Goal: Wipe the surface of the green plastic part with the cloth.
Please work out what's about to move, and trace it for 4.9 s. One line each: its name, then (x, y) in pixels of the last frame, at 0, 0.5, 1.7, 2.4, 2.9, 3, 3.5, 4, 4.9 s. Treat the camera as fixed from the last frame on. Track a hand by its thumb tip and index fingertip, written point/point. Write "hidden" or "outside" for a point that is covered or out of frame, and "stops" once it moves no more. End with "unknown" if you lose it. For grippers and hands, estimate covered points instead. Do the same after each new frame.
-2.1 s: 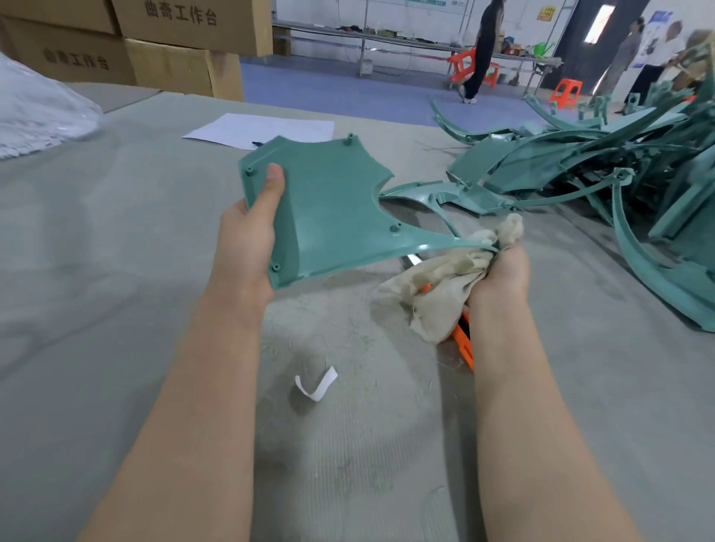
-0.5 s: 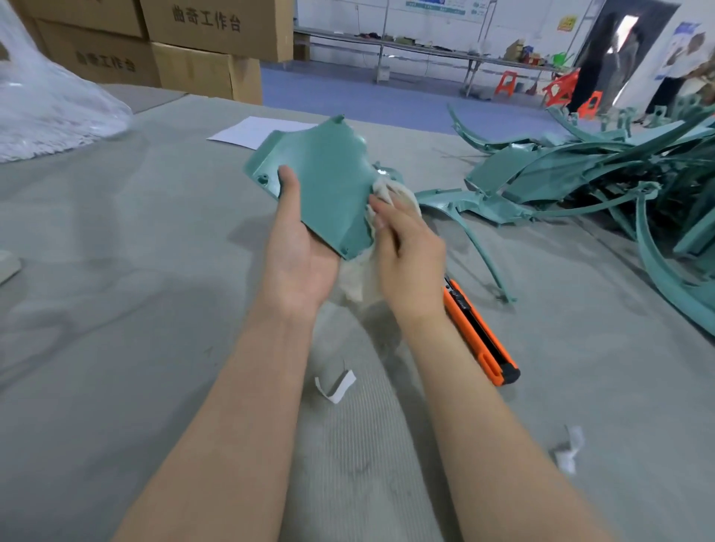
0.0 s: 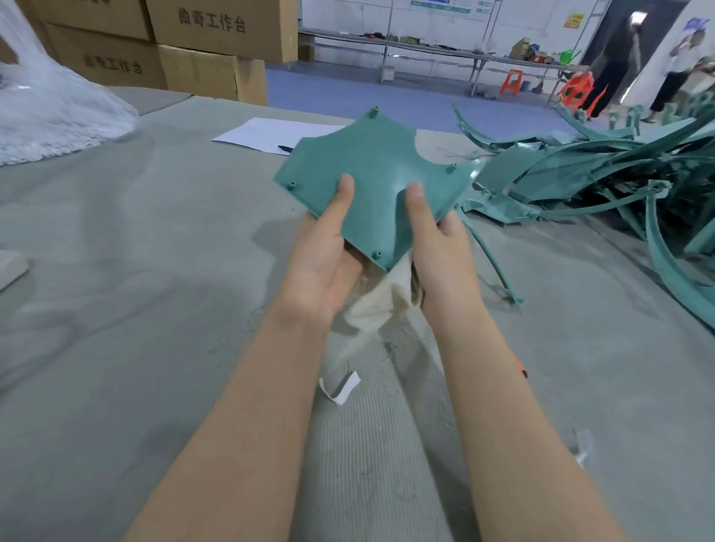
green plastic panel with curved arm: (374, 177) (383, 186) (375, 193) (395, 152) (358, 144) (334, 148) (321, 148) (438, 203) (398, 166)
off-white cloth: (383, 296) (392, 295) (393, 301) (481, 222) (357, 247) (347, 251) (461, 201) (500, 217) (452, 220)
left hand: (350, 179)/(370, 173) (383, 209)/(389, 195) (384, 216)/(390, 201) (351, 174)/(382, 166) (340, 179)/(381, 184) (317, 180)/(352, 189) (344, 182)/(345, 161) (443, 241)/(461, 236) (415, 202)/(430, 199)
right hand: (414, 185)/(396, 200) (416, 198)/(411, 191) (408, 204)/(404, 198) (551, 194)/(513, 189) (355, 221)/(346, 221) (337, 225)/(336, 233) (433, 181)/(444, 167) (471, 204)/(467, 204) (423, 212)/(421, 205)

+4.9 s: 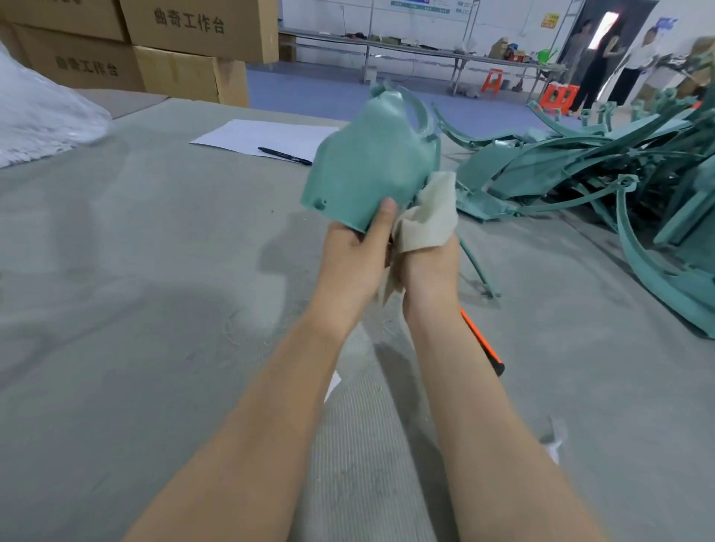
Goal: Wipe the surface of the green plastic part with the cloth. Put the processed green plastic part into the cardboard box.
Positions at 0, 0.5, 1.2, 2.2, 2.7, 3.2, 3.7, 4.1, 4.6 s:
green plastic panel with curved arm: (371, 165) (414, 225) (382, 213) (349, 239) (346, 208) (327, 182) (253, 149) hidden outside
off-white cloth: (427, 218) (545, 229) (429, 213) (364, 199) (309, 208) (293, 203) (409, 249) stops
left hand: (390, 201)/(403, 198) (406, 246)/(413, 220) (356, 254)/(386, 204) (337, 190)/(367, 196) (297, 177)/(327, 185) (251, 178)/(309, 181) (114, 101)/(169, 97) unknown
right hand: (399, 211)/(397, 204) (501, 249)/(502, 234) (404, 222)/(393, 208) (377, 228)/(363, 177) (315, 249)/(296, 206) (324, 247)/(310, 202) (349, 172)/(331, 173) outside outside

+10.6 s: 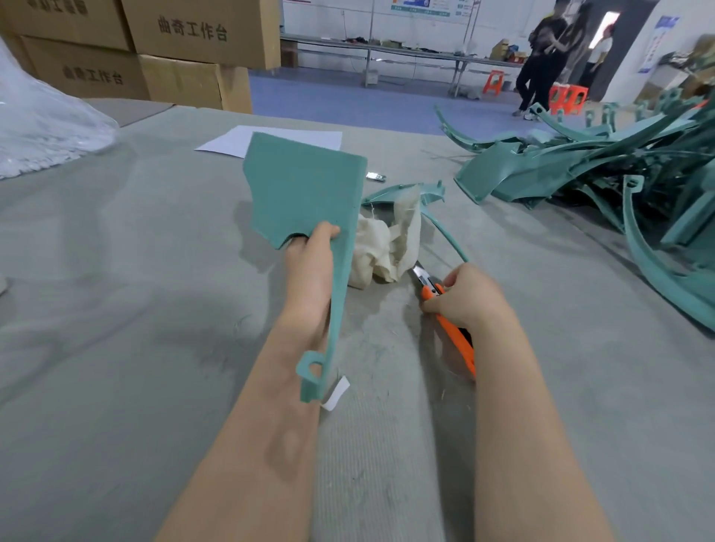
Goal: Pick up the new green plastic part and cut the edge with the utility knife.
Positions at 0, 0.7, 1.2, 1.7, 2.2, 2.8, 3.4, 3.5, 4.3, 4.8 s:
off-white cloth: (385, 244) (405, 228) (427, 238) (439, 233) stops
green plastic panel with curved arm: (304, 188) (317, 193) (323, 211) (310, 216) (344, 218) (353, 218) (347, 220) (344, 221) (312, 211) (335, 213)
orange utility knife: (450, 322) (424, 276) (440, 295) (404, 263) (418, 259) (413, 262) (405, 265) (402, 266) (323, 299) (415, 260)
left hand: (334, 231)/(336, 233) (336, 213)/(355, 221) (336, 228)/(345, 226) (320, 227)/(329, 227) (346, 232)/(349, 229) (351, 231)/(353, 229) (343, 237)/(347, 232) (343, 237)/(347, 233) (309, 232)/(311, 228) (337, 231)/(333, 227)
right hand: (425, 303)/(446, 287) (426, 231)/(428, 244) (427, 257)/(440, 255) (394, 226)/(391, 228) (422, 209)/(421, 253) (411, 210)/(402, 256) (409, 212)/(406, 256) (404, 214)/(402, 257) (313, 257)/(332, 296) (422, 212)/(409, 250)

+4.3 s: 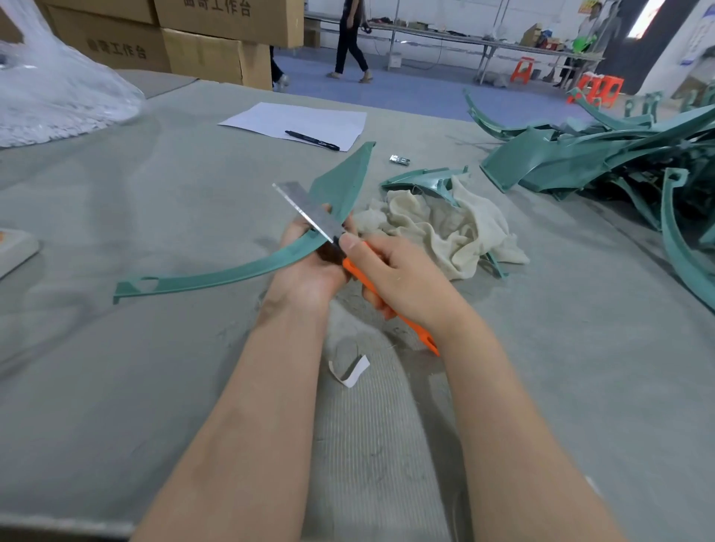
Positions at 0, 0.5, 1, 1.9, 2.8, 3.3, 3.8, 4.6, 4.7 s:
green plastic panel with curved arm: (341, 188) (364, 191) (371, 191) (353, 189) (358, 181) (349, 179) (392, 190) (345, 192) (346, 192)
orange utility knife: (360, 270) (449, 240) (442, 238) (420, 238) (481, 235) (438, 239) (475, 229) (443, 245) (444, 248)
left hand: (336, 209)/(339, 205) (365, 210)/(362, 205) (364, 209)/(363, 204) (351, 208)/(349, 204) (363, 204)/(362, 192) (356, 202)/(359, 195) (389, 216)/(396, 211) (353, 208)/(351, 206) (353, 208)/(351, 204)
right hand: (341, 233)/(358, 274) (454, 194)/(437, 234) (442, 195)/(431, 236) (416, 190)/(405, 230) (459, 227)/(472, 225) (404, 215)/(425, 221) (450, 203)/(465, 212) (413, 215)/(426, 223) (422, 198)/(424, 224)

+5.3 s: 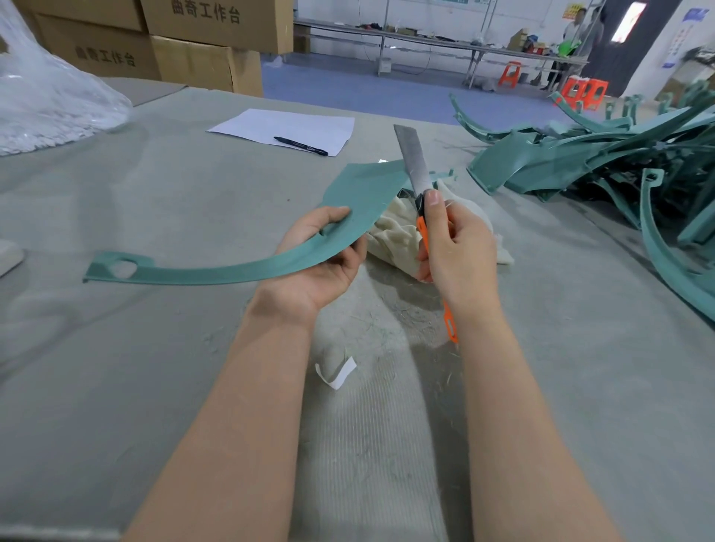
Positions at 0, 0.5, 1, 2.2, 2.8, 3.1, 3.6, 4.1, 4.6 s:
green plastic panel with curved arm: (363, 193) (350, 193) (336, 186) (336, 181) (327, 175) (317, 175) (273, 169) (236, 172) (259, 182)
orange utility knife: (427, 237) (398, 249) (353, 266) (386, 248) (380, 251) (338, 271) (309, 299) (283, 348) (300, 340)
left hand: (355, 212)/(353, 211) (347, 214)/(356, 210) (328, 211)/(335, 209) (338, 200)/(338, 197) (336, 195)/(333, 198) (310, 199)/(322, 200) (287, 187)/(287, 189) (256, 187)/(258, 188) (271, 200)/(278, 195)
right hand: (433, 189)/(426, 237) (393, 204)/(399, 250) (341, 231)/(356, 272) (380, 205)/(382, 254) (372, 209)/(376, 259) (328, 235)/(345, 284) (289, 269)/(322, 316) (258, 314)/(302, 357) (270, 297)/(294, 356)

